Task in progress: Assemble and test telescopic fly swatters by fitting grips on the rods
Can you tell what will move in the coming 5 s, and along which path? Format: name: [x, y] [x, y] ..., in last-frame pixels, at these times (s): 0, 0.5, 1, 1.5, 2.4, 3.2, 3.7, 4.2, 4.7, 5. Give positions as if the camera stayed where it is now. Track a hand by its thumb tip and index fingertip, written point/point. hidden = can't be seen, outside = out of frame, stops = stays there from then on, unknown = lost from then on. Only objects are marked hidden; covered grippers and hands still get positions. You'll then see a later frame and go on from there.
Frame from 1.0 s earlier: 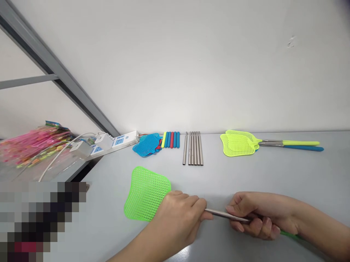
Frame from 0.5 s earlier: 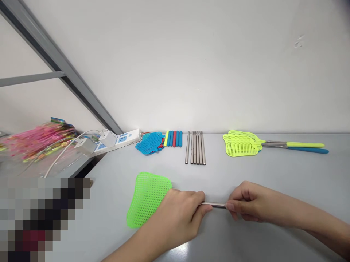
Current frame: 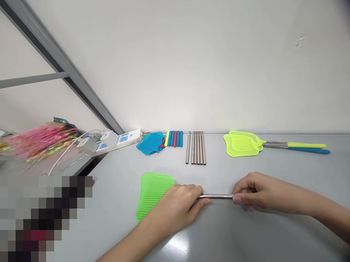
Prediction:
green fly swatter with metal rod and green grip: [215, 196] [215, 189] [219, 194] [223, 201] [227, 211] [225, 205] [223, 204] [223, 201] [220, 197] [218, 198]
left hand: [208, 201]/[197, 206] [193, 190]/[186, 200] [200, 198]/[193, 207] [204, 203]/[198, 214] [204, 211]/[203, 218] [207, 205]/[200, 214] [208, 204]/[199, 212] [208, 202]/[200, 212] [203, 195]/[195, 205] [203, 196]/[196, 205]
right hand: [234, 198]/[247, 212] [245, 189]/[265, 198] [240, 196]/[261, 205] [243, 200]/[260, 216] [240, 208]/[254, 222] [234, 200]/[246, 222] [234, 200]/[243, 220] [237, 202]/[245, 216] [241, 199]/[247, 208] [237, 201]/[247, 213]

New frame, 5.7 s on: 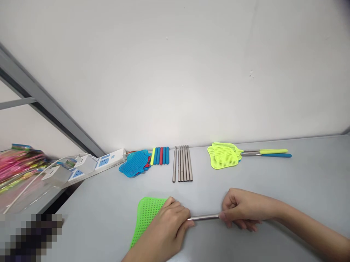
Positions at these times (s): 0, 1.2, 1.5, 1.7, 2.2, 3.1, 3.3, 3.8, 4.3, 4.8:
green fly swatter with metal rod and green grip: [206, 217] [204, 207] [204, 209] [205, 207] [204, 208] [210, 212] [208, 212] [208, 214] [217, 229] [215, 229]
left hand: [192, 220]/[187, 232] [180, 199]/[180, 178] [179, 199]/[180, 179] [180, 200]/[181, 179] [182, 200]/[184, 179] [194, 214]/[188, 222] [194, 215]/[187, 222] [193, 219]/[186, 231] [197, 232]/[195, 245] [199, 229]/[192, 241]
right hand: [222, 217]/[233, 228] [220, 209]/[226, 222] [219, 209]/[225, 221] [220, 210]/[226, 221] [219, 209]/[226, 220] [227, 226]/[227, 221] [223, 222]/[228, 217] [218, 211]/[235, 220] [221, 226]/[241, 242] [219, 224]/[233, 246]

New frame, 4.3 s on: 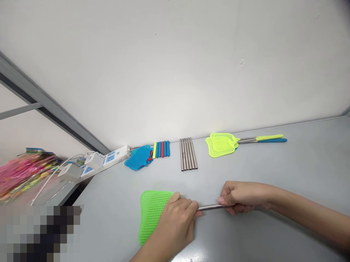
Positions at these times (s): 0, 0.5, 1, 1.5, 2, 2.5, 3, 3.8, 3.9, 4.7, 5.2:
green fly swatter with metal rod and green grip: [213, 207] [211, 207] [204, 197] [204, 189] [204, 183] stops
left hand: [196, 210]/[194, 221] [198, 208]/[192, 218] [192, 200]/[185, 207] [186, 198]/[180, 192] [184, 200]/[185, 178] [181, 196]/[183, 175] [182, 195]/[183, 177] [183, 196]/[180, 170] [175, 183]/[177, 167] [172, 178]/[170, 165] [177, 185]/[177, 169]
right hand: [217, 204]/[234, 215] [214, 203]/[227, 219] [219, 199]/[226, 203] [222, 188]/[229, 195] [221, 182]/[226, 192] [221, 181]/[227, 192] [220, 181]/[227, 193] [220, 182]/[228, 192] [220, 182]/[228, 192] [220, 180]/[242, 189] [221, 182]/[241, 191]

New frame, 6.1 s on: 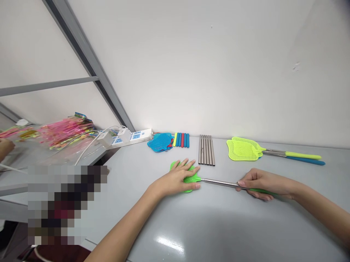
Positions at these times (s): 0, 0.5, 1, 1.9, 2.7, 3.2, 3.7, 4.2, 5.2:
green fly swatter with metal rod and green grip: [221, 183] [221, 183] [221, 183] [224, 188] [226, 189] [230, 191] [226, 192] [221, 185] [208, 174]
right hand: [240, 183]/[259, 196] [239, 183]/[243, 195] [239, 185]/[245, 194] [242, 192]/[250, 197] [259, 188]/[265, 196] [258, 186]/[269, 200] [252, 188]/[267, 201] [248, 184]/[253, 194] [247, 172]/[253, 183]

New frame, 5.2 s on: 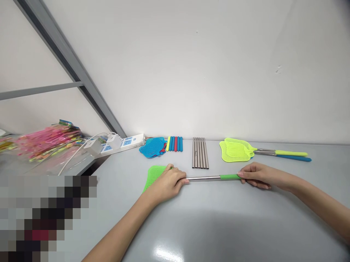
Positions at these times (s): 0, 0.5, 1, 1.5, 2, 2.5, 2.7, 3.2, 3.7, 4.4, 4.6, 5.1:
green fly swatter with metal rod and green grip: [202, 178] [202, 178] [206, 183] [208, 185] [208, 182] [207, 184] [209, 185] [211, 188] [212, 191] [208, 186] [207, 186] [206, 194]
left hand: [188, 179]/[181, 187] [187, 179]/[179, 188] [191, 183]/[183, 193] [192, 186]/[186, 195] [193, 183]/[187, 193] [194, 184]/[187, 192] [194, 185]/[188, 194] [196, 188]/[191, 199] [198, 190]/[193, 201] [198, 189]/[191, 198] [197, 188]/[192, 197] [199, 198]/[197, 203]
right hand: [240, 175]/[247, 185] [235, 175]/[247, 186] [241, 174]/[256, 185] [243, 177]/[259, 187] [240, 180]/[243, 187] [239, 184]/[256, 189] [239, 182]/[250, 191] [237, 182]/[250, 194] [240, 186]/[253, 200] [237, 190]/[244, 195] [236, 188]/[253, 194] [234, 197]/[248, 207]

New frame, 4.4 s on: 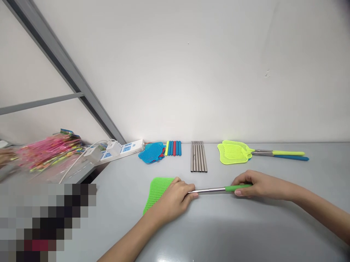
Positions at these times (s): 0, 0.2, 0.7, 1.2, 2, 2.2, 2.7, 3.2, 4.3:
green fly swatter with metal rod and green grip: [207, 190] [205, 190] [205, 198] [209, 206] [201, 195] [202, 195] [200, 199] [203, 205] [200, 192]
left hand: [197, 193]/[189, 202] [196, 192]/[190, 202] [198, 202]/[196, 208] [201, 210]/[200, 214] [198, 197]/[191, 204] [198, 197]/[190, 205] [197, 201]/[191, 208] [201, 209]/[196, 212] [196, 194]/[187, 198]
right hand: [235, 193]/[243, 198] [234, 191]/[251, 196] [232, 200]/[247, 210] [235, 204]/[245, 221] [232, 195]/[245, 203] [233, 195]/[243, 205] [227, 198]/[238, 213] [239, 206]/[242, 216] [229, 187]/[233, 202]

